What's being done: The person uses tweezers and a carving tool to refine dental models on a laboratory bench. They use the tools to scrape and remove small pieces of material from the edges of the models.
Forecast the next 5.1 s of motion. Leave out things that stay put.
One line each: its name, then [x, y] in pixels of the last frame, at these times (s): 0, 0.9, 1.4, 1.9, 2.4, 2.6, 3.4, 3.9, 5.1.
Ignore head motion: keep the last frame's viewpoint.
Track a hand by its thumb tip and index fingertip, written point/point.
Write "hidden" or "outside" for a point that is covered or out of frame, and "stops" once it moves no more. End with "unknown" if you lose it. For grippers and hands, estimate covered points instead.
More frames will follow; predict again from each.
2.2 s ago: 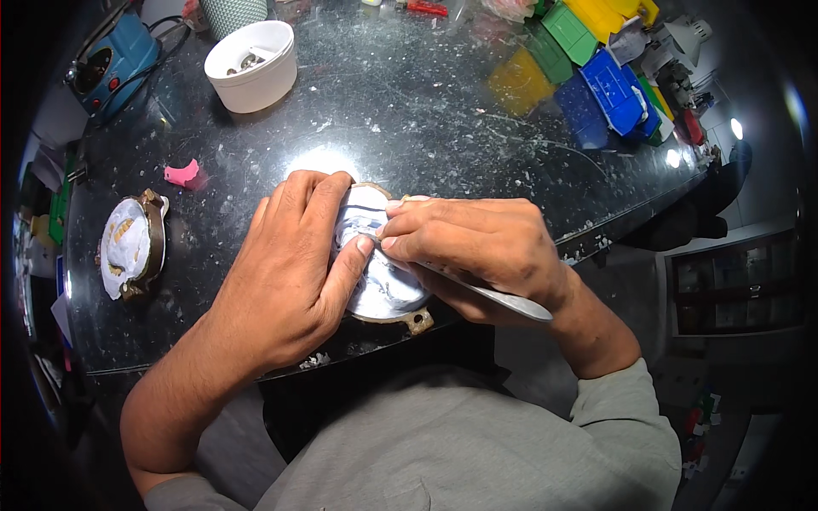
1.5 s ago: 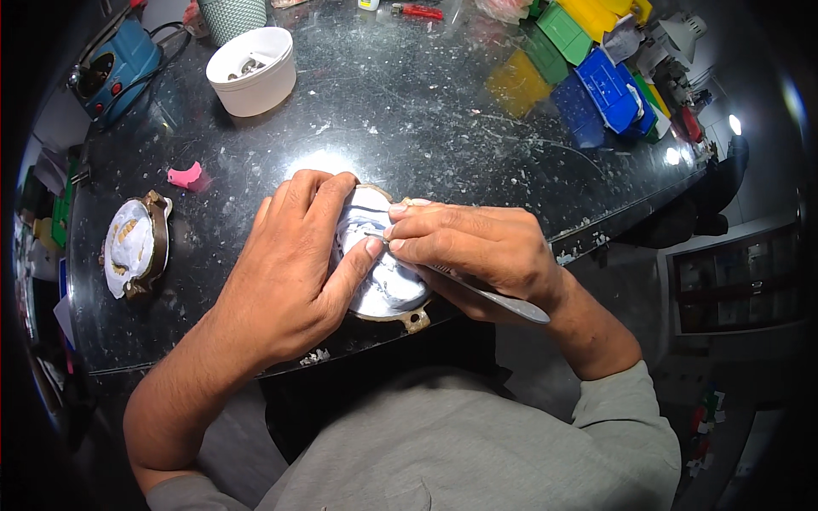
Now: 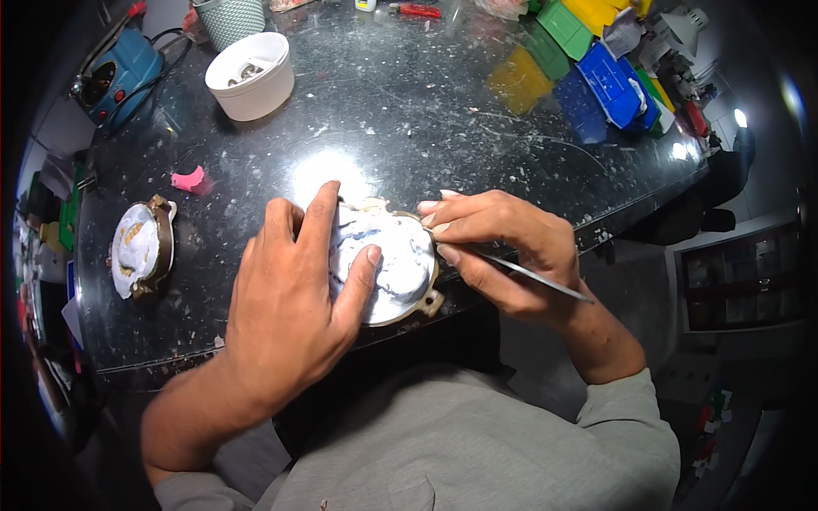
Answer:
brass dental flask half with bluish-white plaster mold: [377, 264] [371, 274] [369, 276] [373, 277] [374, 277] [373, 277] [365, 284] [346, 234] [354, 236]
metal carving tool: [506, 264] [460, 302] [456, 313] [461, 304] [464, 300] [461, 302] [484, 284] [453, 333] [468, 336]
left hand: [371, 259]/[328, 199] [373, 300]/[332, 215] [367, 298]/[336, 218] [370, 292]/[335, 219] [368, 280]/[342, 227] [367, 280]/[342, 226] [361, 379]/[331, 237] [372, 302]/[285, 225] [366, 297]/[355, 183]
right hand: [445, 253]/[435, 235] [401, 312]/[382, 293] [400, 316]/[378, 294] [404, 295]/[392, 279] [401, 294]/[395, 280] [404, 293]/[394, 279] [435, 276]/[429, 261] [408, 315]/[405, 297] [412, 310]/[407, 301]

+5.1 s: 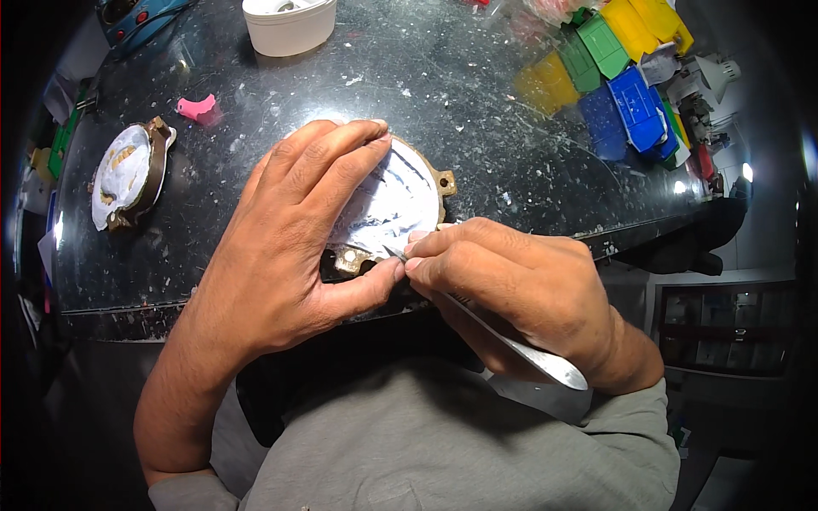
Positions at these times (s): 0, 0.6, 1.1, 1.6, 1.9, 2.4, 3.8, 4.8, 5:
brass dental flask half with bluish-white plaster mold: [373, 198] [374, 200] [375, 202] [378, 203] [377, 212] [377, 212] [374, 211] [373, 215] [373, 220]
metal carving tool: [486, 324] [494, 315] [504, 285] [502, 297] [510, 291] [496, 307] [486, 318] [492, 309] [503, 303]
right hand: [427, 288]/[427, 276] [443, 287]/[442, 271] [437, 282]/[436, 258] [438, 278]/[446, 265] [449, 295]/[445, 275] [431, 297]/[428, 279] [422, 299]/[418, 284] [430, 301]/[428, 288] [445, 301]/[444, 295]

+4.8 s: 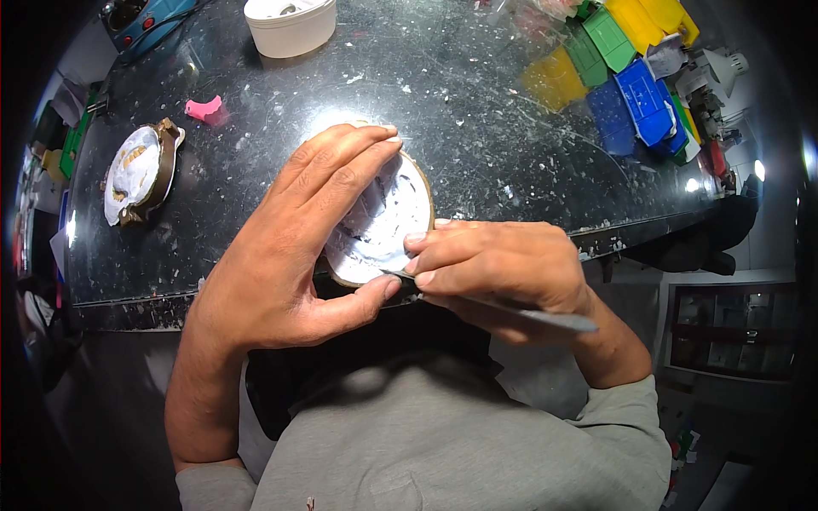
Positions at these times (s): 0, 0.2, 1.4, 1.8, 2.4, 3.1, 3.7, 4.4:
brass dental flask half with bluish-white plaster mold: [372, 208] [372, 214] [370, 211] [374, 214] [375, 216] [377, 212] [383, 217] [389, 219]
metal carving tool: [491, 303] [502, 297] [478, 305] [478, 306] [477, 314] [504, 310] [497, 322] [521, 326]
left hand: [372, 285]/[398, 144] [368, 292]/[406, 161] [344, 310]/[414, 191] [361, 299]/[416, 196] unknown
right hand: [429, 294]/[425, 280] [444, 295]/[442, 288] [417, 304]/[415, 294] [420, 309]/[415, 298] [422, 308]/[412, 301] [442, 302]/[442, 293] [437, 309]/[438, 296] [458, 307]/[467, 294]

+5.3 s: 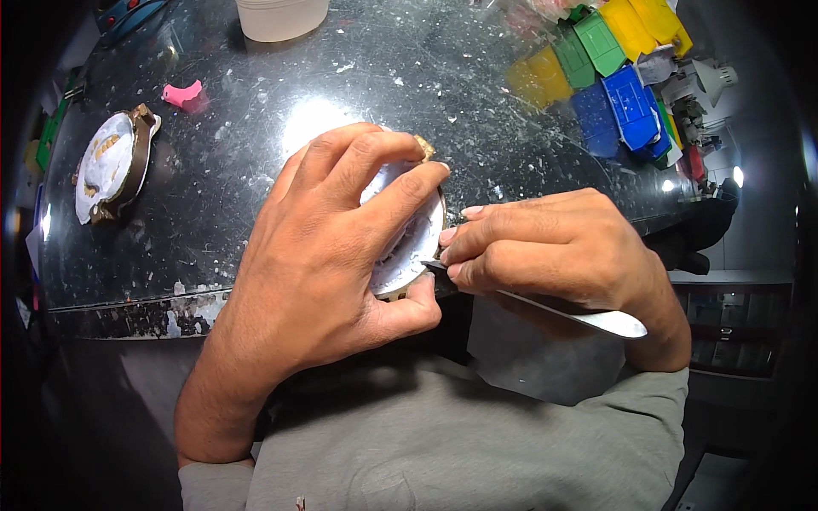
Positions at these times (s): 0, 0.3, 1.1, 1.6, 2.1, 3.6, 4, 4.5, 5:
brass dental flask half with bluish-white plaster mold: [383, 220] [385, 220] [379, 208] [370, 202] stops
metal carving tool: [532, 301] [546, 278] [542, 230] [510, 237] [483, 198] [479, 202] [481, 214] [483, 208] [483, 228]
left hand: [400, 273]/[434, 172] [399, 275]/[437, 174] [453, 272]/[397, 128] [373, 268]/[299, 104] [381, 266]/[318, 118] [385, 272]/[330, 126] stops
right hand: [477, 284]/[474, 266] [479, 263]/[494, 253] [493, 228]/[492, 209] [451, 232]/[451, 206] [419, 216]/[404, 191] [423, 226]/[414, 205] [413, 236]/[415, 212] [422, 231]/[421, 215] [418, 240]/[426, 221]

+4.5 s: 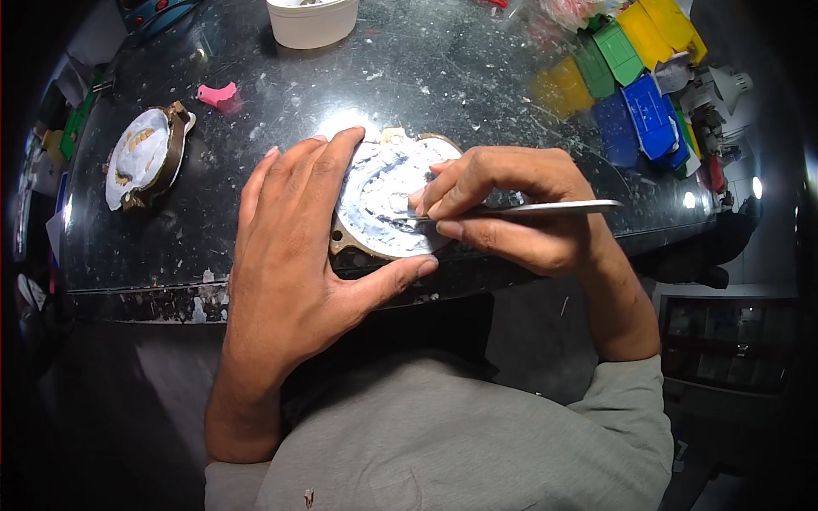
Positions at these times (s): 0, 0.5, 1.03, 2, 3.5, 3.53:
metal carving tool: [504, 211] [503, 229] [507, 225] [488, 226] [564, 208] [562, 207]
left hand: [414, 269]/[357, 131] [412, 268]/[357, 130] [407, 266]/[354, 130] [406, 268]/[357, 130] [398, 283]/[346, 134] [398, 283]/[345, 134]
right hand: [445, 231]/[445, 215] [442, 239]/[450, 221] [436, 232]/[433, 212] [421, 230]/[428, 209] [527, 195]/[534, 171] [524, 195]/[532, 171]

